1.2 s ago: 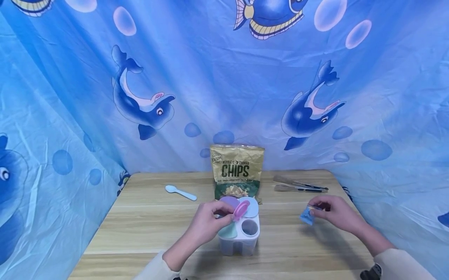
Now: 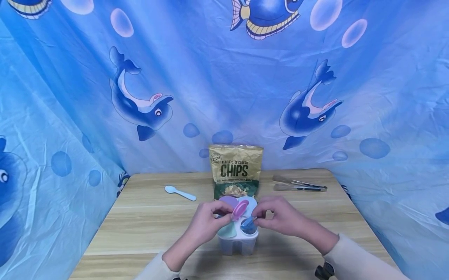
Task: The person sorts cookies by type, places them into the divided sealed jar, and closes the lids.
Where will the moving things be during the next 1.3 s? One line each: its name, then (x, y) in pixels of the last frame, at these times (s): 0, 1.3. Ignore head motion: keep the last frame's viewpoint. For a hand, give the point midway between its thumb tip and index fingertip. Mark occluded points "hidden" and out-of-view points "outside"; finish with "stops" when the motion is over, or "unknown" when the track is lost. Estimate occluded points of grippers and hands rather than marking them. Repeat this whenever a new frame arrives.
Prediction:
right hand: (250, 223) (247, 211)

